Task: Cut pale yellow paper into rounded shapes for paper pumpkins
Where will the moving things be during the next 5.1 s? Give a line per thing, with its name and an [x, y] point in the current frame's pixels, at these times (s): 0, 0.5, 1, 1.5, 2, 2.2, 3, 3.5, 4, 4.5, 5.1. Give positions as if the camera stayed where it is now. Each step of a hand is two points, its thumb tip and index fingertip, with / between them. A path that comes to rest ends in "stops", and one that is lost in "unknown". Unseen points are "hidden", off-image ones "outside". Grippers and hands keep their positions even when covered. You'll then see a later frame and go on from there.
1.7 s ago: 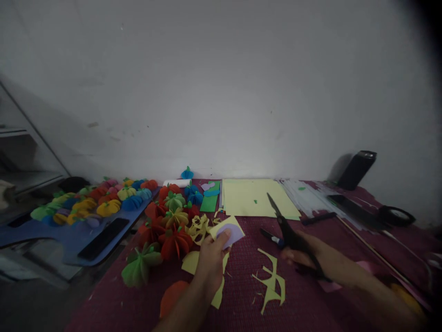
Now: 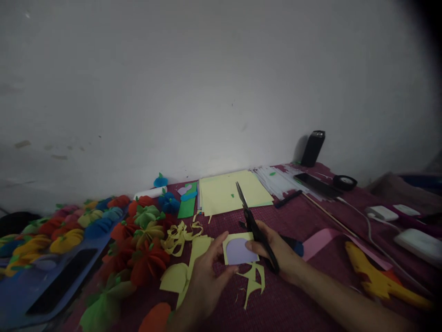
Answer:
black scissors: [255, 228] [254, 228] [252, 232] [248, 244] [246, 248] [249, 242] [241, 256] [238, 260] stops
lavender paper template: [240, 252] [240, 250] [239, 255] [237, 267] [236, 270] [229, 260] [194, 244] stops
folded pale yellow paper piece: [240, 247] [240, 247] [239, 250] [234, 261] [232, 264] [224, 254] [192, 240] stops
left hand: [234, 267]/[225, 232] [234, 263]/[226, 234] [231, 254]/[235, 256] [242, 270]/[243, 267] [241, 271]/[245, 265] [233, 260]/[237, 254] [201, 238]/[200, 235] [203, 240]/[203, 231] [205, 240]/[207, 234] [205, 240]/[206, 234] [204, 241]/[205, 237]
right hand: [249, 248]/[247, 226] [248, 248]/[247, 228] [246, 253]/[246, 232] [244, 265]/[243, 243] [243, 264]/[242, 244] [240, 257]/[243, 238] [245, 275]/[231, 250] [242, 283]/[228, 257] [242, 283]/[228, 255] [241, 281]/[228, 256] [242, 281]/[228, 260]

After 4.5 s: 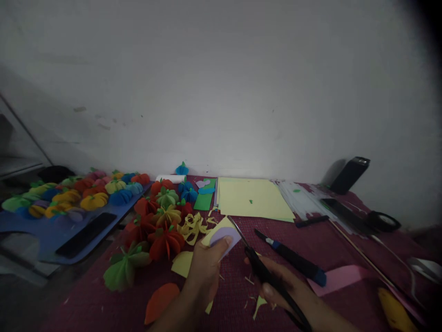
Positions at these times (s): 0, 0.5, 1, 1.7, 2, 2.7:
black scissors: [260, 267] [262, 267] [274, 267] [277, 274] [278, 273] [287, 275]
lavender paper template: [225, 239] [225, 239] [226, 243] [230, 247] [231, 248] [234, 254]
folded pale yellow paper piece: [222, 234] [221, 234] [223, 238] [227, 243] [228, 243] [232, 248]
left hand: [233, 237]/[233, 231] [233, 237]/[232, 234] [233, 244]/[234, 239] [237, 249]/[239, 245] [237, 251]/[240, 245] [241, 257]/[244, 254]
right hand: [264, 289]/[249, 260] [266, 289]/[249, 264] [281, 291]/[261, 278] [285, 298]/[264, 281] [287, 298]/[266, 286] [298, 308]/[271, 283]

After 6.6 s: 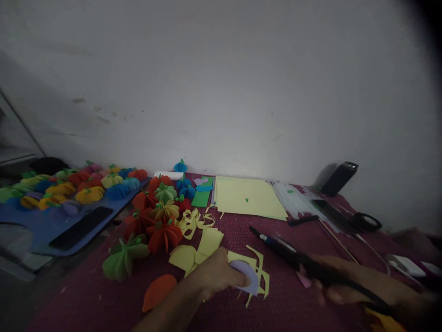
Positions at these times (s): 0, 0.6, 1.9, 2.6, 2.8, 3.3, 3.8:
black scissors: hidden [257, 258] [260, 242] [261, 243] [281, 267] [283, 294] [263, 281]
lavender paper template: [245, 277] [246, 281] [236, 250] [235, 252] [230, 248] [231, 249] [234, 255]
folded pale yellow paper piece: [244, 267] [241, 267] [237, 239] [236, 239] [234, 241] [234, 242] [234, 246]
left hand: [246, 284]/[245, 277] [246, 287]/[247, 285] [241, 242]/[240, 238] [239, 240]/[238, 238] [233, 236]/[232, 236] [234, 237]/[233, 236] [238, 241]/[237, 241]

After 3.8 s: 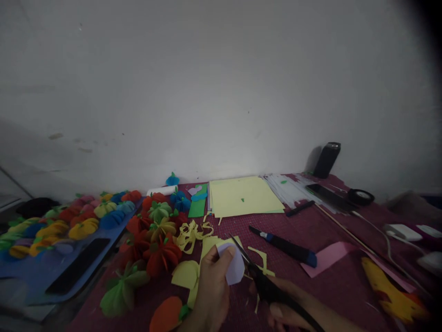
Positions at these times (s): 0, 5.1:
black scissors: [264, 284] [298, 288]
lavender paper template: [232, 263] [249, 297]
folded pale yellow paper piece: [231, 254] [251, 289]
left hand: [233, 247]/[234, 248] [259, 289]/[260, 289]
right hand: [271, 311]/[257, 298] [315, 318]/[303, 306]

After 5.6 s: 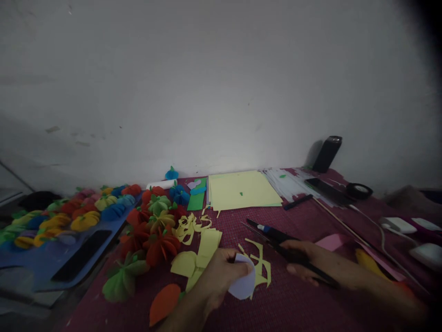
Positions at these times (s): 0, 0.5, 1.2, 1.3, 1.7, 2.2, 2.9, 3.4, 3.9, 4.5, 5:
black scissors: [291, 256] [274, 259] [292, 258] [292, 258] [292, 258] [292, 258] [292, 258] [292, 258] [277, 258] [296, 256] [278, 268]
lavender paper template: [242, 277] [235, 261] [235, 250] [235, 249] [245, 242] [256, 222] [244, 241] [248, 293] stops
folded pale yellow paper piece: hidden hidden hidden hidden [239, 243] [230, 236] [232, 235] [225, 239] [230, 242] [233, 253] [237, 260]
left hand: [253, 268]/[250, 268] [241, 249]/[240, 250] [237, 241]/[238, 241] [237, 242]/[239, 241] [231, 234]/[242, 235] [228, 236]/[228, 240] [233, 237]/[232, 234] [223, 231]/[225, 230] [228, 233]/[231, 235] [233, 240]/[233, 242] [237, 245]/[236, 248]
right hand: [287, 267]/[282, 259] [292, 270]/[284, 263] [237, 262]/[242, 260] [238, 257]/[244, 260] [248, 242]/[250, 255] [258, 223]/[257, 235] [249, 242]/[242, 250] [247, 277]/[253, 283] [299, 270]/[279, 254] [299, 276]/[279, 244] [294, 305]/[268, 253]

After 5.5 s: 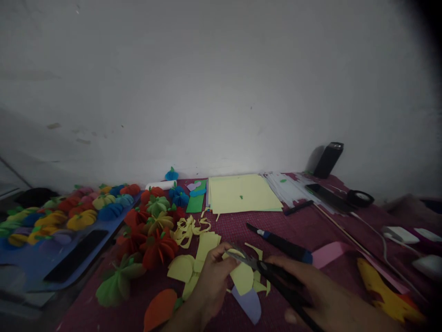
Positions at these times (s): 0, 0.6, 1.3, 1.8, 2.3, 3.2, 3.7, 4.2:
black scissors: [275, 278] [272, 276] [278, 272] [267, 250] [280, 268] stops
folded pale yellow paper piece: [240, 272] [240, 272] [240, 270] [236, 258] [243, 267] [247, 245] stops
left hand: [240, 259]/[237, 260] [241, 257]/[237, 260] [241, 254]/[240, 257] [233, 246]/[234, 250] [238, 252]/[239, 257] [245, 328]/[253, 295] [248, 325]/[254, 298] [245, 313]/[253, 304]
right hand: [291, 317]/[267, 260] [287, 313]/[265, 261] [280, 291]/[262, 263] [281, 261]/[271, 249] [245, 258]/[248, 264] [255, 242]/[255, 242] [256, 242]/[255, 237] [258, 241]/[257, 237]

